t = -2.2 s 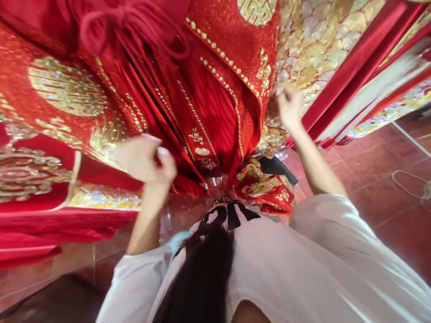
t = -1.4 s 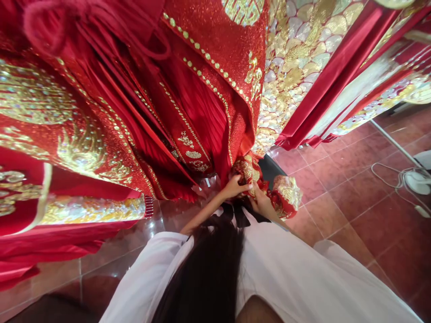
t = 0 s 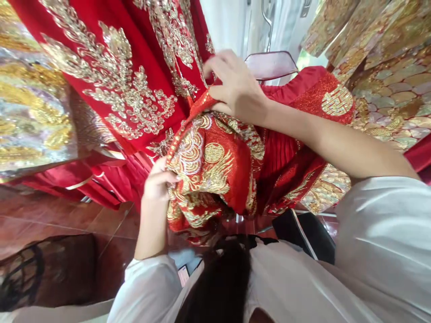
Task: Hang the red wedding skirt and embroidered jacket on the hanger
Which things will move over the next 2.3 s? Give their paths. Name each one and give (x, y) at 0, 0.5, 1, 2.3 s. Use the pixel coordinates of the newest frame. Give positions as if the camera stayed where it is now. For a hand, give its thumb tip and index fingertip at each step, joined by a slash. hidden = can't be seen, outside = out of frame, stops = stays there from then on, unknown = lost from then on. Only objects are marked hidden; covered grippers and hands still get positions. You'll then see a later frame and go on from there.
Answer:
red embroidered jacket: (210, 170) (205, 169) (227, 139) (218, 144)
left hand: (183, 165)/(183, 166) (184, 122)/(174, 139) (249, 49)/(237, 64) (257, 77)/(261, 76)
right hand: (205, 107)/(212, 106) (216, 110)/(232, 112) (249, 103)/(245, 107) (286, 78)/(294, 76)

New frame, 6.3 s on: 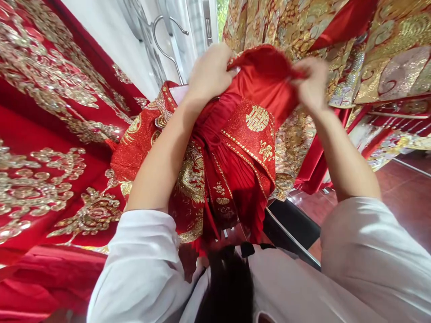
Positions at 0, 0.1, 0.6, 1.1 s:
red embroidered jacket: (172, 153) (174, 153) (183, 152) (199, 158)
left hand: (233, 75)/(232, 78) (229, 77)/(240, 70) (255, 141)/(267, 115) (233, 192)/(234, 184)
right hand: (288, 85)/(284, 78) (317, 76)/(316, 67) (330, 91)/(324, 88) (248, 190)/(230, 171)

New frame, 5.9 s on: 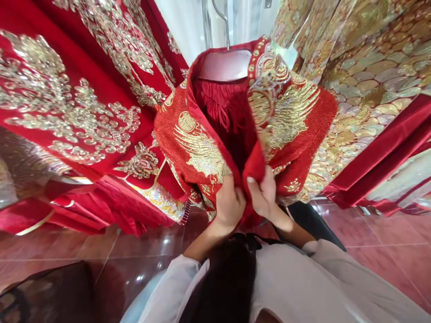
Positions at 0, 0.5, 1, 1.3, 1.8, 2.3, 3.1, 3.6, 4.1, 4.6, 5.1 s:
left hand: (233, 180)/(235, 181) (220, 186)/(222, 188) (217, 200)/(220, 201) (229, 204)/(227, 203) (238, 201)/(234, 195) (240, 201)/(234, 194) (240, 198)/(235, 194) (240, 199)/(232, 194) (240, 202)/(235, 199) (241, 204)/(235, 200) (247, 203)/(242, 202)
right hand: (243, 172)/(239, 163) (244, 190)/(244, 183) (260, 201)/(262, 197) (250, 201)/(253, 195) (246, 205)/(249, 198) stops

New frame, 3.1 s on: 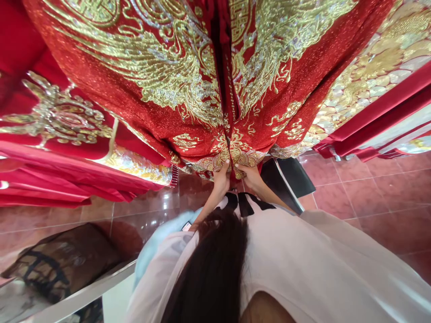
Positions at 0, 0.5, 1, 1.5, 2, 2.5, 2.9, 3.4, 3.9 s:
red embroidered jacket: (224, 85) (225, 87) (225, 86) (226, 77) (229, 74) (224, 75) (224, 77) (224, 78) (224, 71)
left hand: (230, 160)/(224, 155) (230, 161)/(221, 155) (230, 163)/(224, 160) (231, 165)/(225, 162) (237, 163)/(232, 162) (235, 164)/(230, 162) (235, 164)/(231, 162) (234, 163)/(230, 163) (230, 159)/(225, 159)

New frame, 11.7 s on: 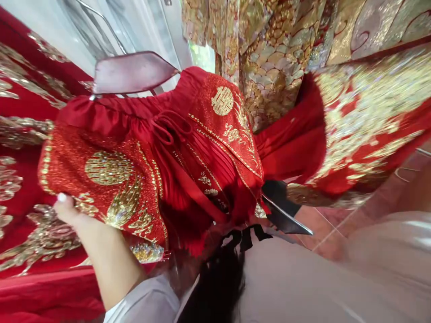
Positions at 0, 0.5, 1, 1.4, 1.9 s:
red embroidered jacket: hidden (299, 210) (278, 209) (266, 219) (266, 219)
red pleated wedding skirt: hidden (168, 162) (183, 162) (188, 166) (192, 163)

